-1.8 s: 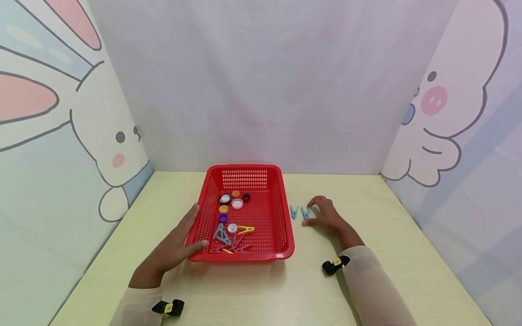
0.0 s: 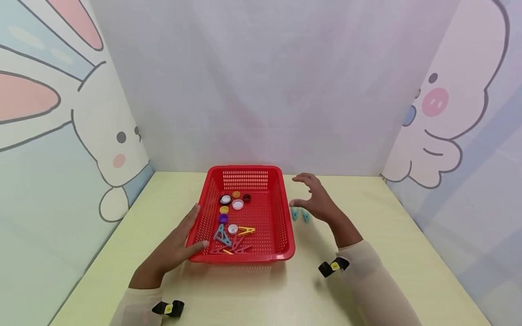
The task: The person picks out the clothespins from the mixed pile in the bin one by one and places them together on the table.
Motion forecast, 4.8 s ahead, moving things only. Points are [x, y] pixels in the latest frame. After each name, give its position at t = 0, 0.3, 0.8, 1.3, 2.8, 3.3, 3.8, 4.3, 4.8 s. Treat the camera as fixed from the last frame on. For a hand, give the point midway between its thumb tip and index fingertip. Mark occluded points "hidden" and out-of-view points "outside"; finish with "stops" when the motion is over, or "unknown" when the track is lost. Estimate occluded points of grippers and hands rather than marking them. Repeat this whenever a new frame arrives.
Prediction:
right hand: [291, 193] [270, 195] [240, 215] [229, 227] [231, 252] [225, 251] [222, 251] stops

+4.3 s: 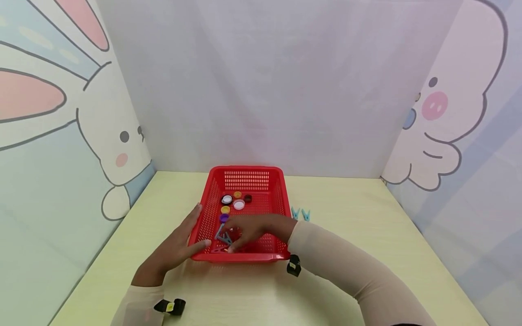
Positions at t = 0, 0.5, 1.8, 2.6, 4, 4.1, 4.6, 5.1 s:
light blue clothespin: [226, 239] [226, 240] [232, 234] [233, 232] [275, 205] [279, 204] [300, 204] [310, 206]
right hand: [223, 248] [223, 247] [229, 241] [227, 240] [269, 211] [274, 209] [294, 208] [306, 209]

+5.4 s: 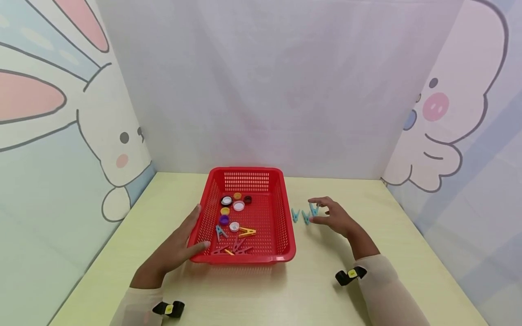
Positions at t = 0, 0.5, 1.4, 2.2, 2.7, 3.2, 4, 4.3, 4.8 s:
light blue clothespin: [314, 210] [317, 213] [316, 218] [317, 219] stops
right hand: [311, 212] [314, 214] [314, 219] [314, 222] [314, 222] [315, 221] [313, 209] [308, 205] [297, 205]

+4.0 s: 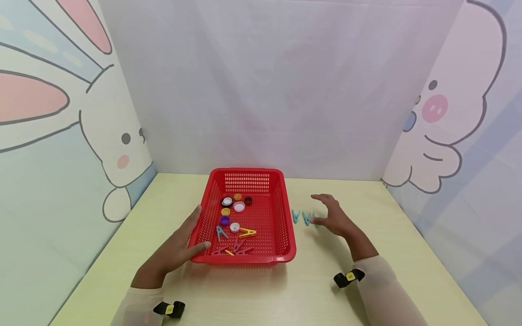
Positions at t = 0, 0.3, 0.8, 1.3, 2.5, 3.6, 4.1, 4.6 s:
right hand: [313, 210] [308, 206] [298, 206] [288, 204] [244, 200] [214, 219] [218, 234] [219, 241]

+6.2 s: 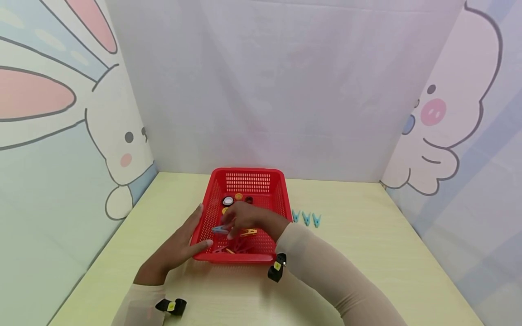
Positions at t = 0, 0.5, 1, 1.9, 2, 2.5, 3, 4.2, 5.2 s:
light blue clothespin: [221, 229] [221, 230] [222, 228] [240, 214] [244, 213] [254, 214] [275, 210] [305, 218] [299, 225]
right hand: [222, 234] [223, 230] [222, 235] [240, 217] [243, 216] [255, 214] [275, 208] [306, 215] [301, 224]

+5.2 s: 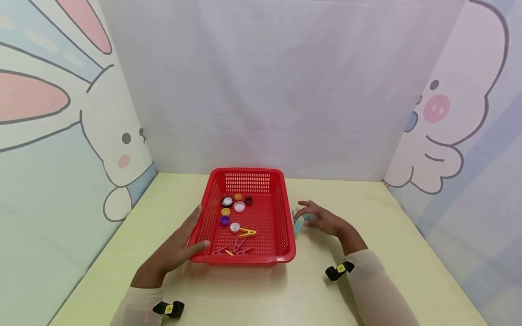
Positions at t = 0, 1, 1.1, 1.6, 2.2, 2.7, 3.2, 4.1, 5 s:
right hand: [301, 225] [299, 228] [298, 228] [298, 228] [297, 233] [298, 236] [298, 235] [297, 231] [302, 212]

